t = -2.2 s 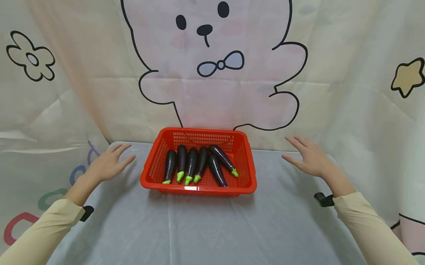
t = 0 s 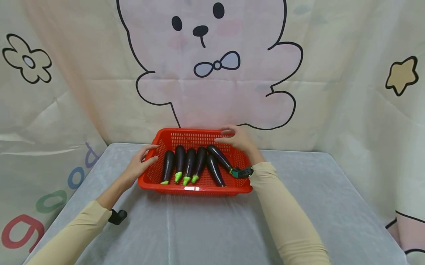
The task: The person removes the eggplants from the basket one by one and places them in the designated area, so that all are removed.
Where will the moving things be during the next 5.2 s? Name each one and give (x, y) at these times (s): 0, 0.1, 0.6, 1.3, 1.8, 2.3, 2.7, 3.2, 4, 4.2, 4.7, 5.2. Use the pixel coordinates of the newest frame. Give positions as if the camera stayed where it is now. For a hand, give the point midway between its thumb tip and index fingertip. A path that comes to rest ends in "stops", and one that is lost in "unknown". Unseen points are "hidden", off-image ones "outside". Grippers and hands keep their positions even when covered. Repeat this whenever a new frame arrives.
dark purple eggplant: (220, 158) (220, 158) (220, 158) (221, 159) (221, 160) (220, 158) (217, 147) (215, 146) (228, 140) (229, 141) (239, 142) (254, 143)
right hand: (220, 135) (219, 137) (218, 139) (216, 146) (215, 149) (215, 146) (213, 135) (213, 130) (228, 123) (231, 123) (242, 124) (259, 124)

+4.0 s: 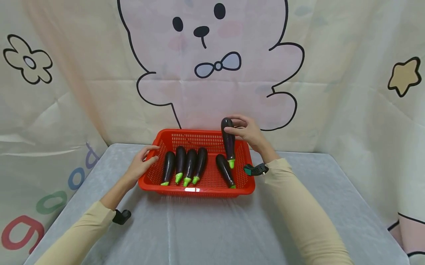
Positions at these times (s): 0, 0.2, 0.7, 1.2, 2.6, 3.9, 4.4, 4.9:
dark purple eggplant: (228, 141) (230, 142) (239, 142) (255, 143) (261, 161) (257, 162) stops
right hand: (229, 124) (232, 124) (243, 125) (260, 125) (264, 147) (273, 148) (278, 145) (268, 139)

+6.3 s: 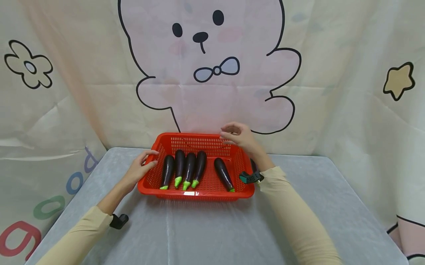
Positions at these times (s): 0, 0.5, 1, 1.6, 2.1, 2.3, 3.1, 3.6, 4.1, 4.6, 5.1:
dark purple eggplant: (200, 168) (200, 168) (200, 168) (200, 168) (200, 168) (200, 168) (203, 169) (203, 170) (203, 169) (203, 166) (202, 156)
right hand: (224, 132) (214, 139) (212, 146) (211, 150) (208, 152) (207, 152) (202, 156) (202, 158) (202, 155) (201, 151) (202, 141)

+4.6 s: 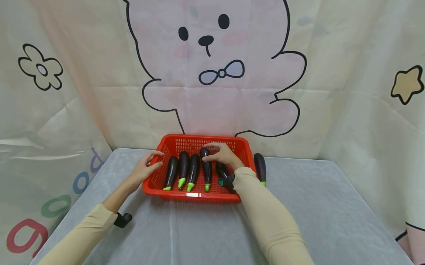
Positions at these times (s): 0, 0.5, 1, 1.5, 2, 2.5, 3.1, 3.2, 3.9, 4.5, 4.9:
dark purple eggplant: (207, 168) (206, 158) (214, 150) (222, 150) (230, 151) (234, 153) (261, 150) (266, 151) (277, 166) (273, 169) (273, 170)
right hand: (205, 153) (206, 143) (216, 134) (225, 134) (234, 134) (240, 135) (269, 133) (275, 134) (282, 151) (277, 155) (278, 157)

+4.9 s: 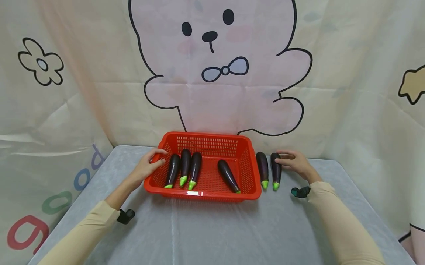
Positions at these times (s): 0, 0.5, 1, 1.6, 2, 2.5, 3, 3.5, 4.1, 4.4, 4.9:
right hand: (280, 157) (286, 152) (291, 146) (276, 139) (262, 137) (243, 136) (229, 135) (215, 137) (207, 142) (202, 144) (198, 150)

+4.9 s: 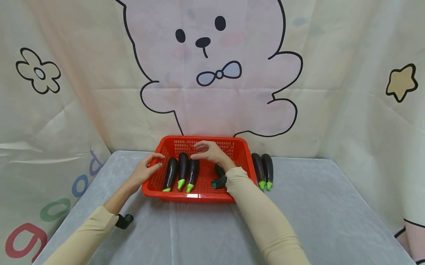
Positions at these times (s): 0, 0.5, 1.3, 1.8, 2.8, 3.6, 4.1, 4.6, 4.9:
dark purple eggplant: (193, 173) (194, 173) (194, 173) (194, 173) (194, 168) (203, 154) (215, 147) (226, 146) (235, 147)
right hand: (195, 152) (194, 155) (193, 161) (194, 161) (195, 154) (206, 140) (218, 132) (231, 131) (241, 132)

